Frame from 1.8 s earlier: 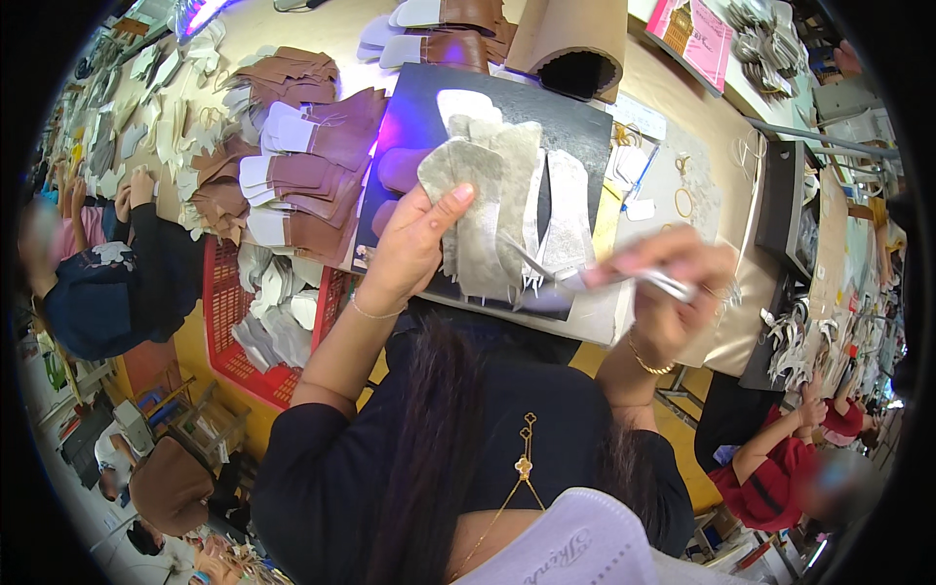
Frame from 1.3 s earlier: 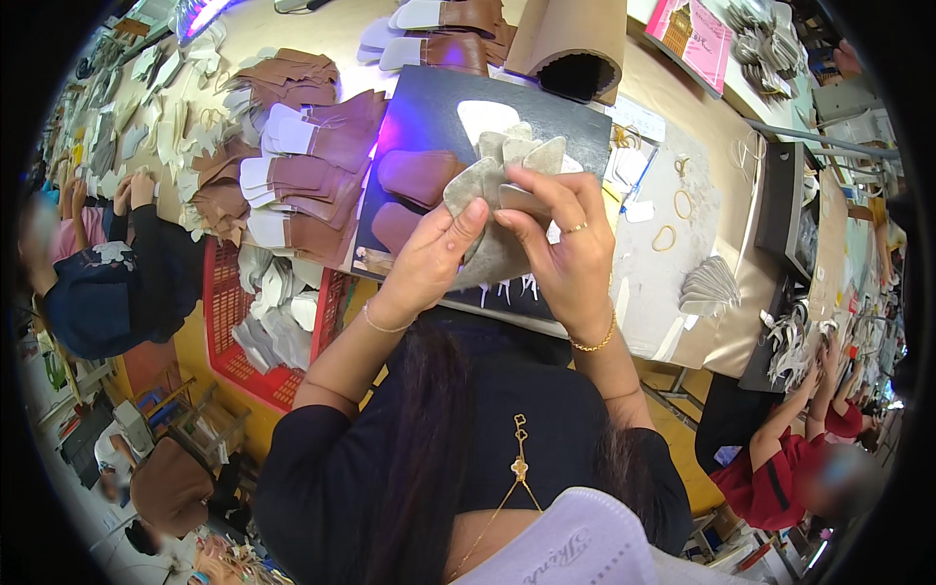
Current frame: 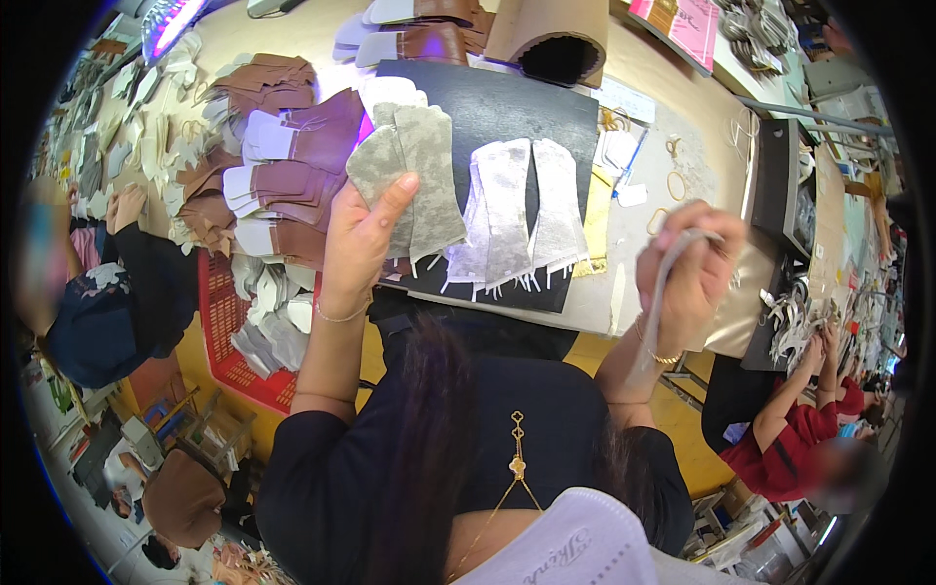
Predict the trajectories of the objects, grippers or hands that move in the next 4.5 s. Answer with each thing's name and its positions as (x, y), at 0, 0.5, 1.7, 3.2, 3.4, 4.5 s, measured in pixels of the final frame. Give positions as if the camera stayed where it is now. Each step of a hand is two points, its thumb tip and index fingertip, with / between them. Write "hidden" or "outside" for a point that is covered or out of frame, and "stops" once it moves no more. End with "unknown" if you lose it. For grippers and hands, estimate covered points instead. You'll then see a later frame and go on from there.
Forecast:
stack of grey fabric pieces: (407, 178) (402, 184) (368, 217) (480, 216) (472, 214) (463, 208)
left hand: (412, 178)/(419, 151) (402, 182)/(408, 147) (321, 206)/(360, 166) (481, 219)/(486, 190) (476, 232)/(479, 206) (456, 199)/(472, 178)
right hand: (679, 234)/(680, 223) (564, 170)/(564, 158) (490, 206)/(496, 168) (515, 208)/(533, 156) (496, 228)/(516, 175) (515, 198)/(532, 173)

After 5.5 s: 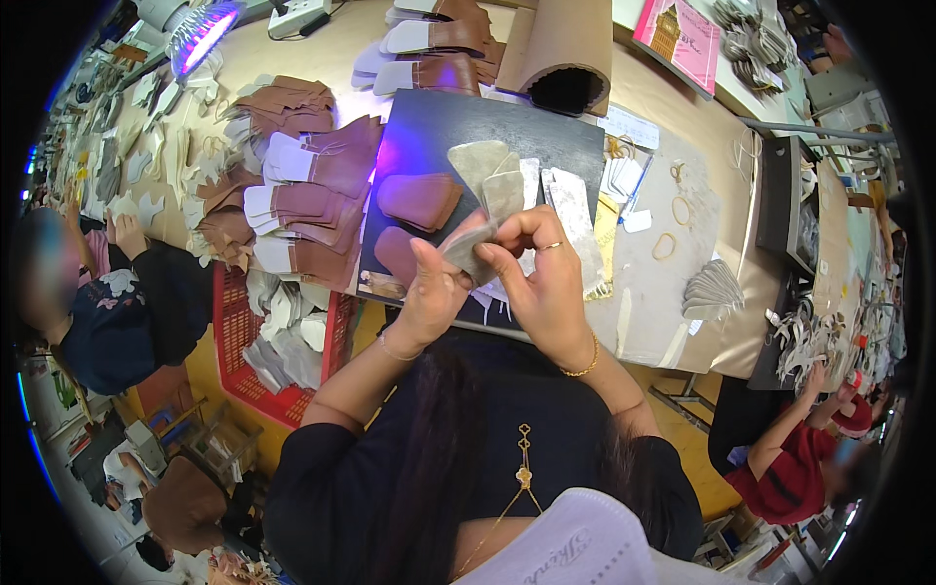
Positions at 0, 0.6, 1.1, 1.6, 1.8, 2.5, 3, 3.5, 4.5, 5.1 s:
stack of grey fabric pieces: (486, 212) (471, 201) (392, 199) (493, 232) (486, 236) (431, 212) (434, 261) (475, 249) (507, 228) (508, 227)
stack of brown leather pieces: (418, 199) (418, 199) (418, 199) (418, 199) (418, 199) (418, 199) (418, 199) (418, 199) (415, 194) (393, 170)
stack of brown leather pieces: (395, 252) (395, 252) (395, 252) (395, 252) (395, 252) (395, 252) (395, 252) (395, 252) (398, 245) (374, 228)
left hand: (401, 232)/(498, 203) (407, 197)/(467, 173) (399, 218)/(391, 174) (474, 242)/(482, 222) (458, 228)/(474, 218) (422, 191)/(431, 181) (427, 222)/(436, 218) (490, 213)/(492, 215) (455, 241)/(459, 199) (491, 232)/(462, 186)
right hand: (478, 253)/(495, 225) (461, 301)/(479, 278) (507, 211)/(546, 174) (513, 245)/(519, 225) (524, 249)/(537, 242) (642, 228)/(652, 221) (506, 260)/(496, 240) (515, 331)/(500, 322) (598, 212)/(604, 190) (556, 219)/(591, 200)

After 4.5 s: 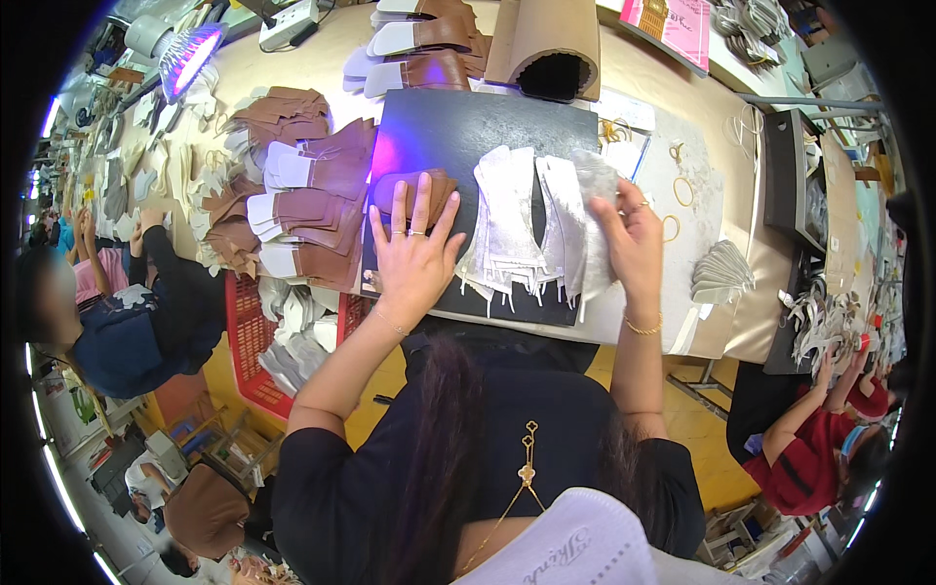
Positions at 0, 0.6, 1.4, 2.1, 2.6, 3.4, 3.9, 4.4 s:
stack of grey fabric pieces: (506, 219) (507, 218) (505, 220) (447, 196) (472, 224) (492, 230) (495, 221) (525, 220)
smaller stack of pale grey fabric pieces: (565, 219) (564, 213) (549, 206) (612, 203) (550, 248) (613, 253) (582, 228) hidden
stack of brown leather pieces: (409, 192) (387, 170) stops
stack of brown leather pieces: (398, 243) (375, 226) stops
left hand: (455, 236)/(456, 194) (488, 224)/(458, 181) (509, 215)/(488, 181) (467, 184)/(456, 165) (489, 205)/(463, 183) (505, 218)/(482, 198) (505, 223)/(479, 186) (499, 179)/(521, 192)
right hand: (595, 197)/(601, 175) (555, 207)/(590, 186) (553, 223)/(558, 188) (598, 204)/(612, 196) (536, 219)/(526, 199) (602, 213)/(580, 208) (568, 244)/(583, 234) (537, 242)/(539, 200)

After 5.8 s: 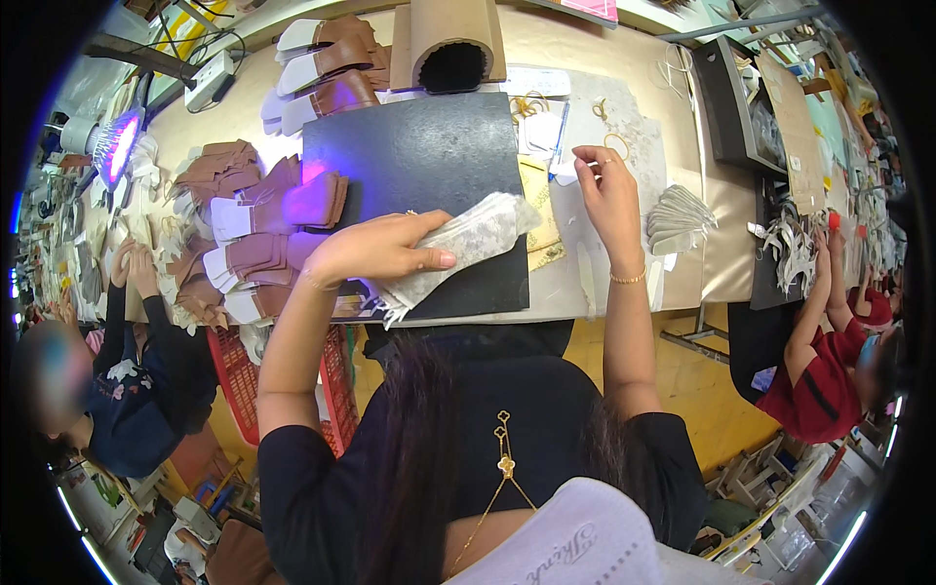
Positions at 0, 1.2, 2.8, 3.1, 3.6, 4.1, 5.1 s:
yellow template: (540, 212) (540, 212) (540, 212) (524, 232) (548, 225) (404, 353) (462, 242)
thin white marking pen: hidden hidden (539, 226) (536, 221) (570, 200) (528, 267) (598, 224)
left hand: (448, 259)/(442, 228) (465, 258)/(461, 219) (463, 266)/(453, 223) (466, 257)/(458, 227) (469, 262)/(460, 227) (444, 225)/(492, 210) (460, 255)/(457, 221)
right hand: (569, 163)/(573, 144) (522, 137)/(529, 139) (535, 192)/(546, 164) (541, 192)/(538, 165) (559, 171)/(565, 137) (484, 225)/(501, 177) (561, 203)/(557, 211)

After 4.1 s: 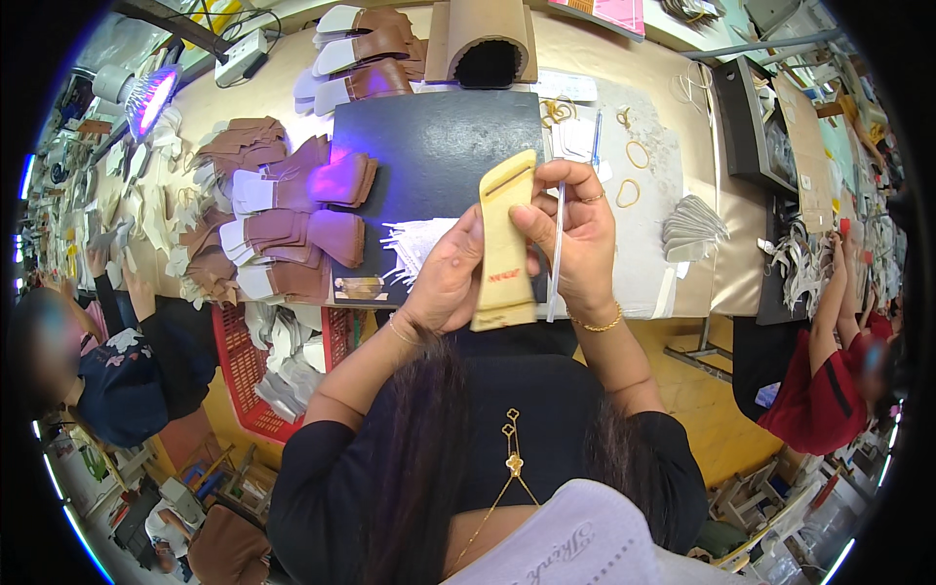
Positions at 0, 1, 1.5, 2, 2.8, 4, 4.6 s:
yellow template: (506, 241) (499, 218) (505, 214) (492, 214) (486, 197) (507, 211) (507, 211)
thin white marking pen: (557, 252) (619, 223) (559, 217) (529, 202) (578, 242) (595, 233) (549, 209)
single pale fabric piece: hidden hidden hidden hidden (460, 216) (438, 169) (438, 169)
left hand: (477, 207)/(521, 199) (482, 245)/(481, 212) (485, 247)/(485, 217) (489, 246)/(489, 216) (476, 231)/(467, 202) (489, 245)/(487, 212) (492, 245)/(490, 213)
right hand: (518, 207)/(536, 165) (586, 199)/(581, 208) (527, 219)/(532, 220) (504, 226)/(516, 221) (545, 210)/(537, 204) (566, 198)/(554, 190) (528, 210)/(531, 214)

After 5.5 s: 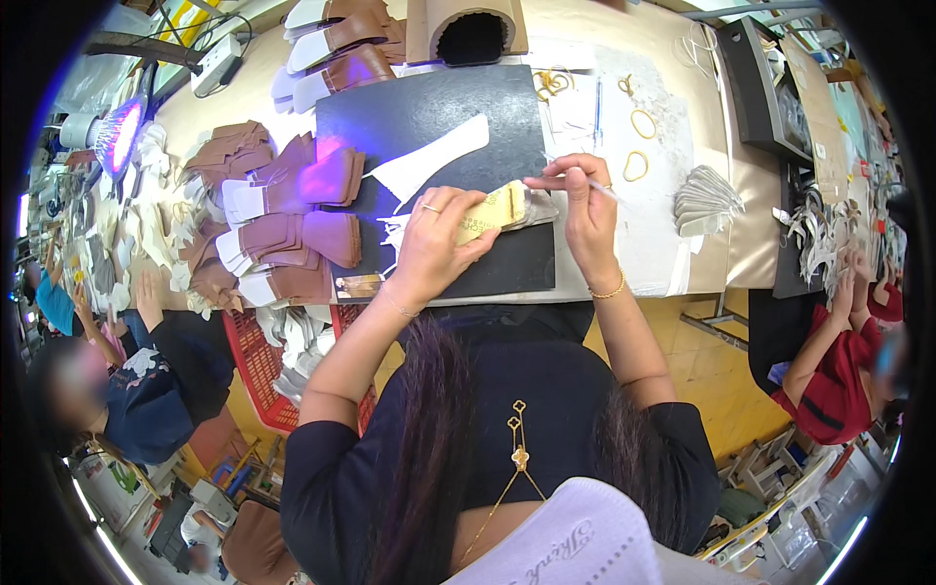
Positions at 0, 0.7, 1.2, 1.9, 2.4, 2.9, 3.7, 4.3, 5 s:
yellow template: (486, 214) (449, 204) (437, 149) (484, 213) (484, 212) (486, 214) (445, 149) (501, 212) (505, 208)
thin white marking pen: (588, 180) (540, 230) (564, 222) (594, 216) (541, 188) (567, 167) (577, 208) (602, 203) (566, 174)
single pale fabric piece: hidden (440, 205) (437, 153) (428, 162) (428, 162) (428, 162) hidden hidden hidden
left hand: (490, 228)/(480, 197) (467, 221)/(446, 182) (443, 160)/(429, 127) (481, 230)/(477, 197) (482, 229)/(477, 196) (483, 229)/(476, 195) (454, 165)/(441, 130) (496, 231)/(495, 199) (498, 233)/(496, 203)
right hand: (570, 170)/(553, 167) (522, 225)/(517, 204) (541, 215)/(535, 197) (569, 199)/(555, 183) (510, 191)/(518, 203) (539, 159)/(534, 166) (559, 199)/(548, 192) (586, 192)/(570, 185) (532, 172)/(533, 175)

